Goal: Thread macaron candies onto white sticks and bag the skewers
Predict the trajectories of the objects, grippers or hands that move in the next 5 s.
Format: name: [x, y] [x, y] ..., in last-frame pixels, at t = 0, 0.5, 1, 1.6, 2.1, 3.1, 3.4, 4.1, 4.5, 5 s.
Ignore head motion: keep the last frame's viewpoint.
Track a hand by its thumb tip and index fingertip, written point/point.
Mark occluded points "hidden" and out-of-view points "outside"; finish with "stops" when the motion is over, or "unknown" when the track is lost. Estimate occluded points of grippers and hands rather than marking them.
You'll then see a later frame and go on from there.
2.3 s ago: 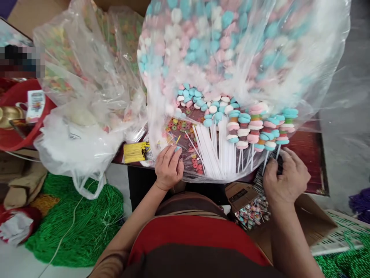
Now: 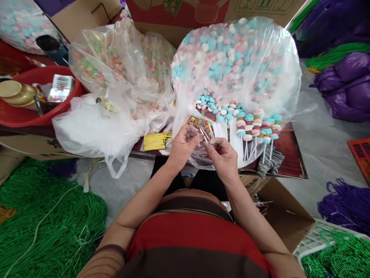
white stick: [206, 139] [202, 149] [214, 146] [218, 148] [217, 147] [218, 144] [239, 140] [224, 148] [224, 149] [216, 163]
pink and blue macaron candy: hidden hidden hidden hidden hidden hidden [211, 129] [208, 147] [208, 147] [201, 139]
left hand: [206, 135]/[198, 134] [202, 133]/[197, 139] [187, 120]/[192, 117] [187, 127]/[189, 123] [193, 142]/[191, 139] [204, 101]/[202, 100] [217, 127]/[208, 130] [211, 141]/[205, 143] [216, 150]/[209, 146] [205, 139]/[200, 137]
right hand: [205, 144]/[209, 145] [204, 152]/[200, 152] [213, 146]/[211, 147] [219, 146]/[214, 146] [216, 148]/[210, 147] [218, 149]/[210, 149] [227, 140]/[225, 131] [210, 145]/[211, 145] [209, 145]/[210, 147] [213, 167]/[203, 157]

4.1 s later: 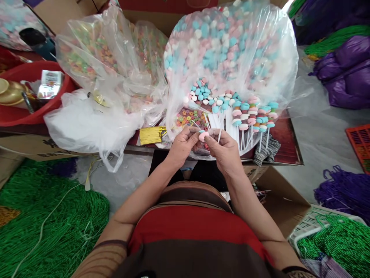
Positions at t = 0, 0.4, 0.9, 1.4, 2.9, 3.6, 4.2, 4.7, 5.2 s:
white stick: [220, 137] [220, 139] [212, 153] [208, 154] [212, 143] [210, 142] [205, 144] [207, 145] [210, 147]
pink and blue macaron candy: [203, 137] [204, 137] [196, 130] [196, 131] [211, 135] [209, 136] [204, 141] [204, 141] [209, 144]
yellow gummy ring: hidden hidden hidden hidden hidden [185, 111] [193, 121] [196, 127] [208, 139]
left hand: [206, 130]/[201, 133] [211, 140]/[205, 137] [200, 129]/[196, 128] [200, 132]/[196, 128] [187, 118]/[188, 120] [185, 113]/[189, 109] [195, 119]/[194, 118] [197, 125]/[197, 123] [203, 137]/[204, 138]
right hand: [205, 134]/[206, 135] [204, 135]/[206, 138] [209, 157]/[199, 148] [208, 158]/[197, 153] [210, 142]/[205, 143] [210, 144]/[203, 145] [206, 150]/[199, 151] [206, 148]/[199, 151] [209, 145]/[206, 155]

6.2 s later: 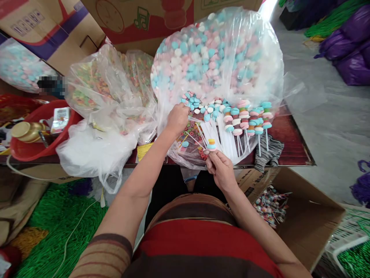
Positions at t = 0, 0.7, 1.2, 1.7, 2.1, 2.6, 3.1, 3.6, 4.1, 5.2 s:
white stick: [212, 148] [210, 149] [211, 147] [212, 129] [211, 136] [209, 138] [206, 139] [201, 159] [203, 163] [215, 151]
pink and blue macaron candy: [212, 147] [210, 149] [211, 147] [211, 125] [210, 133] [208, 135] [206, 135] [200, 157] [201, 161] [215, 149]
yellow gummy ring: [212, 141] [209, 143] [211, 142] [211, 119] [209, 127] [208, 128] [205, 128] [198, 151] [198, 155] [214, 143]
blue macaron candy: hidden hidden hidden [200, 134] [194, 137] [196, 143] [195, 143] [184, 139] [187, 138] [213, 139]
left hand: [186, 111]/[189, 115] [191, 106]/[193, 106] [187, 109]/[190, 110] [200, 131]/[197, 130] [196, 135]/[188, 136] [194, 135]/[191, 137] [192, 143]/[197, 141] [186, 137]/[187, 138] [188, 139]/[190, 135] [179, 133]/[184, 132]
right hand: [210, 150]/[205, 155] [209, 151]/[203, 157] [209, 150]/[204, 155] [203, 133]/[204, 131] [201, 142]/[203, 142] [199, 144]/[203, 142] [192, 144]/[201, 143] [202, 164]/[196, 166] [201, 167]/[197, 170] [211, 153]/[209, 155]

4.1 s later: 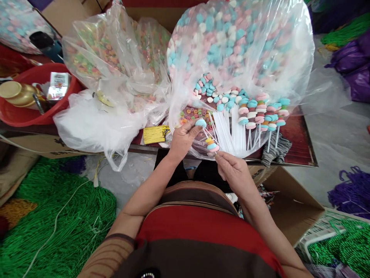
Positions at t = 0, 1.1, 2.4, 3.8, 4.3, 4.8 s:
white stick: [214, 151] [228, 140] [226, 138] hidden [212, 144] [213, 146]
pink and blue macaron candy: [213, 148] [228, 138] [226, 137] hidden [211, 144] [213, 144]
yellow gummy ring: [210, 142] [228, 132] [226, 132] hidden [209, 138] [210, 139]
blue macaron candy: [201, 124] [228, 128] [226, 126] hidden [206, 133] [208, 134]
left hand: [203, 124]/[203, 122] [189, 119]/[193, 120] [189, 119]/[190, 120] [186, 113]/[189, 108] [199, 118]/[195, 115] [203, 124]/[202, 122]
right hand: [213, 154]/[206, 158] [225, 141]/[220, 145] [223, 141]/[218, 144] unknown

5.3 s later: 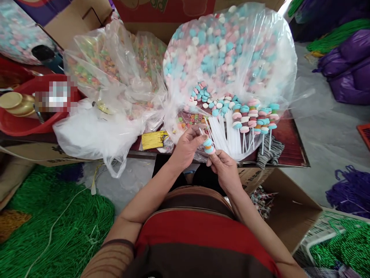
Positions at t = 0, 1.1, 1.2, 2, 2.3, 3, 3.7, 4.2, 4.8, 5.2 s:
white stick: [210, 151] [237, 136] [237, 135] [235, 135] [236, 135] [229, 132] [223, 137] [207, 158] [210, 158] [211, 158]
pink and blue macaron candy: [210, 151] [236, 136] [236, 136] [234, 136] [234, 136] [228, 131] [223, 136] [207, 157] [210, 157] [210, 156]
yellow gummy ring: [208, 147] [236, 132] [235, 132] [233, 132] [233, 132] [228, 126] [223, 130] [205, 152] [207, 152] [208, 151]
blue macaron candy: [207, 143] [235, 128] [234, 128] [231, 129] [232, 127] [229, 119] [223, 124] [203, 146] stops
orange gummy ring: [205, 137] [236, 123] [235, 123] [232, 124] [232, 121] [229, 113] [223, 117] [200, 141] [204, 141] [204, 142]
blue macaron candy: hidden hidden hidden hidden hidden [206, 134] [201, 136] [197, 131] [199, 132] [202, 136]
right hand: [209, 152]/[209, 159] [227, 142]/[223, 148] [227, 142]/[223, 148] [225, 144]/[221, 148] [225, 143]/[223, 147] [215, 137]/[215, 139] [217, 141]/[213, 145] [206, 162]/[201, 167] [210, 161]/[204, 167] [210, 160]/[204, 167]

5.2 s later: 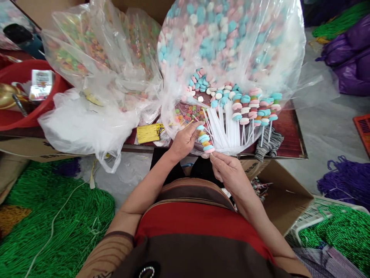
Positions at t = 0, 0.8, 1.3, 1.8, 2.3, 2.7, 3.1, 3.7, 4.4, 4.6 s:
white stick: [209, 151] [206, 150] [266, 119] [267, 113] stops
pink and blue macaron candy: [209, 149] [205, 149] [263, 115] [267, 109] stops
yellow gummy ring: [206, 144] [203, 144] [263, 108] [267, 103] stops
blue macaron candy: [203, 138] [201, 138] [262, 102] [267, 97] stops
orange gummy ring: [202, 134] [199, 132] [260, 96] [268, 92] stops
blue macaron candy: [200, 128] [199, 127] [261, 91] [268, 87] stops
white stick: hidden hidden hidden [201, 123] [200, 121] [200, 130] [200, 134] [202, 129] [203, 162] [251, 129]
left hand: [201, 130]/[206, 123] [202, 119]/[201, 125] [192, 118]/[189, 107] [189, 124]/[191, 120] [191, 130]/[197, 128] [196, 120]/[199, 118] [197, 122]/[199, 119] [177, 110]/[178, 115] [193, 125]/[201, 136] [190, 110]/[193, 112]
right hand: [208, 153]/[202, 160] [206, 152]/[200, 160] [258, 123]/[245, 129] [232, 126]/[226, 120] [209, 127]/[207, 129] [206, 134]/[205, 137] [203, 139]/[203, 140] [212, 135]/[209, 129] [211, 153]/[204, 154] [237, 134]/[229, 132]

